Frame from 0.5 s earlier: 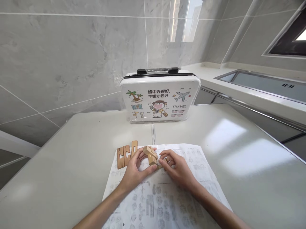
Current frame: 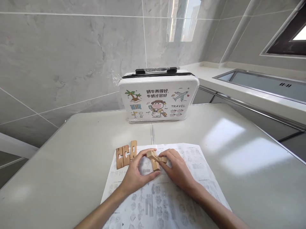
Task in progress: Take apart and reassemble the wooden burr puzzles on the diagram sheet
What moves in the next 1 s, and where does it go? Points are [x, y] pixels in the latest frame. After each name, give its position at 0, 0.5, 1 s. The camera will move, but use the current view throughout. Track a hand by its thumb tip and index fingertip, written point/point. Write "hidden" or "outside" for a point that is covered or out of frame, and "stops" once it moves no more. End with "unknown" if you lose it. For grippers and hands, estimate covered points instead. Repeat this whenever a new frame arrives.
notched wooden puzzle piece: [155, 157] [156, 156] [165, 152]
left hand: [160, 171]/[155, 151] [158, 169]/[152, 151] [155, 168]/[149, 157]
right hand: [162, 161]/[159, 159] [161, 159]/[158, 158] [167, 155]/[170, 157]

